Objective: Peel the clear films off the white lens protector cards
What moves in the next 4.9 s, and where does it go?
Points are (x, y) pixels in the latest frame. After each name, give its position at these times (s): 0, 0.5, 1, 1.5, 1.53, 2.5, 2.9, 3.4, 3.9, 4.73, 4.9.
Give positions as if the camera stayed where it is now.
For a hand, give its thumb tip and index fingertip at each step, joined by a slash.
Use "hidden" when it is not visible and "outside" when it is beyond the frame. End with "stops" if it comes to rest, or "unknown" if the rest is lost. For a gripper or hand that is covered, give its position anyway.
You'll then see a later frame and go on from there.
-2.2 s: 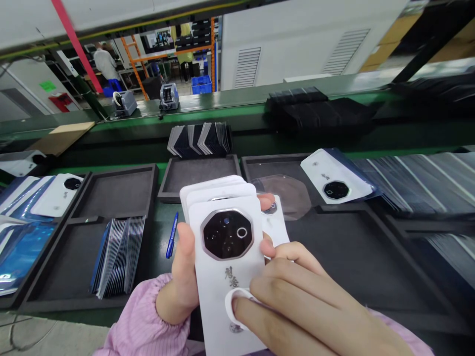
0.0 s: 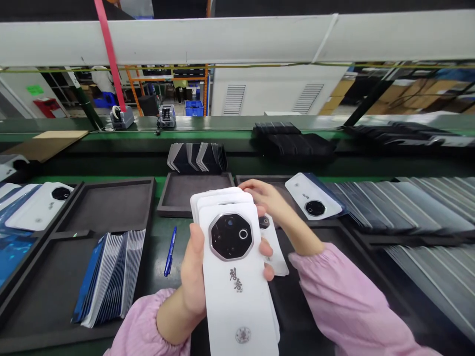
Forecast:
white phone back cover: (236, 282) (254, 277) (246, 274) (255, 270) (256, 269) (249, 265) stops
stack of white phone back covers: (232, 272) (248, 269) (246, 268) (252, 262) (252, 261) (246, 258) stops
clear protective film: hidden (279, 196) (327, 194) (350, 290) (347, 294) (341, 326) (327, 329) (327, 328) (328, 329) (330, 326) (326, 315)
left hand: (192, 219)/(255, 212) (208, 221)/(241, 195) (216, 206)/(256, 212) (224, 211)/(268, 215) (224, 211)/(268, 213) (217, 208)/(264, 208) (217, 218)/(266, 217) (216, 216)/(267, 214) (218, 216)/(265, 207) (219, 220)/(266, 212) (220, 212)/(264, 216)

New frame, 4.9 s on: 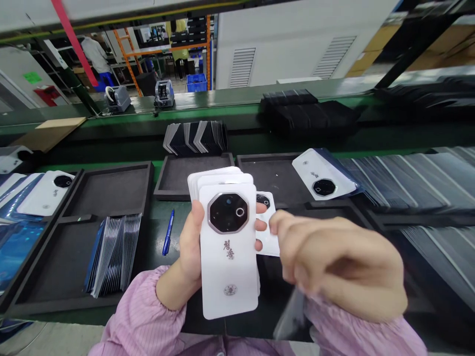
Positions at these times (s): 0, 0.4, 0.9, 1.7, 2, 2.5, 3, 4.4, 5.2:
white phone back cover: (229, 252) (231, 239) (222, 244) (214, 242) (215, 243) (213, 242) (213, 238) (225, 214) (237, 200)
stack of white phone back covers: (225, 243) (240, 241) (231, 255) (220, 250) (219, 251) (218, 249) (219, 245) (205, 230) (208, 253)
clear protective film: (291, 316) (272, 202) (229, 220) (223, 221) (223, 220) (221, 220) (214, 213) (220, 194) (239, 180)
left hand: (196, 197)/(250, 198) (209, 188)/(249, 200) (203, 200)/(236, 213) (203, 203)/(232, 214) (207, 203)/(231, 216) (205, 204)/(228, 215) (198, 202)/(226, 215) (207, 204)/(206, 200) (213, 231)/(207, 214)
right hand: (305, 279)/(307, 290) (272, 191)/(273, 193) (231, 213)/(229, 212) (226, 214)/(223, 215) (225, 217)/(221, 208) (222, 217)/(220, 201) (218, 203)/(230, 174) (218, 208)/(223, 196) (237, 183)/(237, 177)

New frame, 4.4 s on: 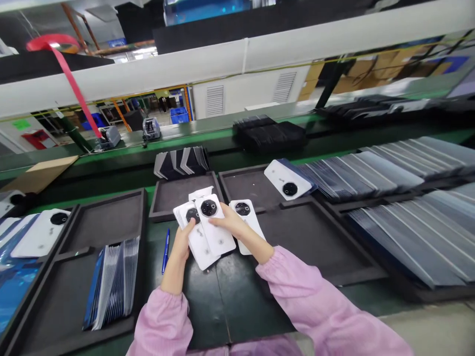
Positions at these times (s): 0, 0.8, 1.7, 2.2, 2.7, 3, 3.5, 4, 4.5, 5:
white phone back cover: (215, 225) (223, 211) (195, 208) (140, 140) (131, 140) (127, 142) (123, 151) (161, 147) (204, 201) (211, 208)
stack of white phone back covers: (196, 235) (202, 260) (203, 264) stops
clear protective film: (209, 208) (222, 194) hidden hidden hidden hidden hidden hidden (194, 177) (203, 182)
red tape roll with loose strip: (56, 47) (56, 47) (52, 48) (48, 46) (48, 46) (45, 45) (53, 50) (56, 45) (52, 48) (62, 52)
small piece of red tape: hidden hidden hidden hidden hidden hidden hidden (158, 136) (192, 187) (198, 193)
left hand: (198, 218)/(197, 215) (207, 243)/(200, 229) (96, 138)/(85, 130) (114, 121)/(109, 120) (113, 115)/(114, 119) (117, 125)/(115, 125) (121, 127)/(115, 130) (119, 120)/(110, 117) (113, 122)/(104, 128) (123, 136)/(120, 143)
right hand: (208, 220)/(211, 210) (220, 197)/(220, 192) (192, 198)/(185, 197) (120, 138)/(129, 127) (121, 127)/(118, 130) (117, 127)/(115, 131) (114, 127)/(115, 135) (157, 135)/(157, 139) (188, 189)/(191, 189) (198, 195)/(197, 195)

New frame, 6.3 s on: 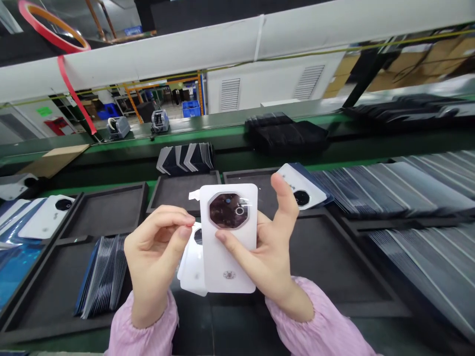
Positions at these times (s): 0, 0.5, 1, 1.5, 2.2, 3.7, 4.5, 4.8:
white phone back cover: (229, 238) (221, 224) (217, 221) (225, 230) (224, 230) (220, 228) (219, 230) (213, 233)
clear protective film: (228, 210) (219, 212) (214, 214) (223, 198) (221, 196) (220, 199) (220, 200) (212, 206)
small piece of red tape: (217, 234) (205, 215) (205, 215) (211, 217) (212, 216) (215, 218) (207, 215) (200, 209)
left hand: (189, 223)/(192, 227) (199, 218)/(204, 220) (199, 217)/(201, 224) (205, 218)/(211, 222) (206, 221)/(207, 223) (205, 219)/(210, 225) (200, 217)/(181, 188) (197, 210)/(175, 186)
right hand: (220, 225)/(270, 173) (215, 227)/(257, 203) (213, 230)/(238, 225) (217, 217)/(213, 218) (217, 213)/(214, 219) (220, 220)/(216, 226) (211, 215)/(205, 217) (207, 221)/(232, 183)

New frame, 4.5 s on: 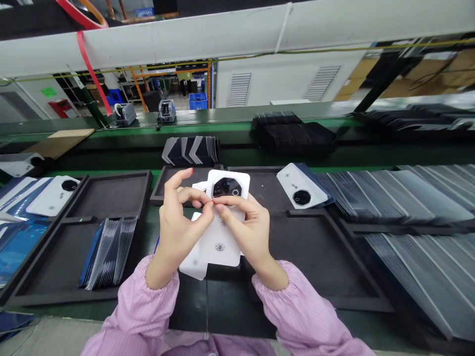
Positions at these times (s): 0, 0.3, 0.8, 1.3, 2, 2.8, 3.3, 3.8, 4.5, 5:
white phone back cover: (224, 218) (219, 220) (218, 218) (215, 223) (194, 207) outside hidden hidden hidden hidden
clear protective film: (227, 189) (219, 195) (215, 198) (213, 204) (186, 185) hidden hidden hidden hidden hidden
small piece of red tape: (214, 203) (207, 197) (207, 199) hidden hidden hidden hidden (136, 178) (132, 173) (181, 160)
left hand: (207, 204)/(192, 175) (204, 198)/(185, 172) (203, 199)/(188, 182) (210, 200)/(177, 161) (162, 183)/(118, 170) (99, 179)/(112, 187) (108, 183)/(112, 193) (132, 179)/(136, 182) (136, 172)/(139, 174) (181, 191)/(181, 184)
right hand: (218, 203)/(212, 204) (213, 208)/(241, 174) (211, 212)/(239, 186) (211, 213)/(231, 185) (193, 227)/(205, 194) outside unknown

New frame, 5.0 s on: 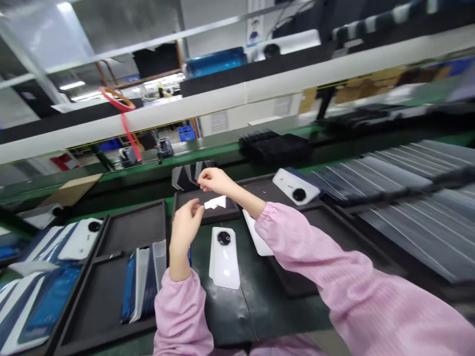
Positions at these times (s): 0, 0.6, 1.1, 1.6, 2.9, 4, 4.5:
stack of white phone back covers: (225, 257) (225, 257) (225, 257) (225, 257) (217, 239) (244, 228) (256, 238)
left hand: (205, 207)/(202, 201) (200, 206)/(200, 200) (200, 207)/(202, 202) (209, 219)/(205, 213) (222, 222)/(210, 223) (231, 201)/(241, 191) (264, 221)/(262, 204)
right hand: (199, 182)/(199, 184) (151, 110)/(148, 111) (149, 105)/(144, 100) (210, 173)/(203, 162) (220, 250)/(223, 218) (274, 209)/(270, 198) (271, 209)/(272, 214)

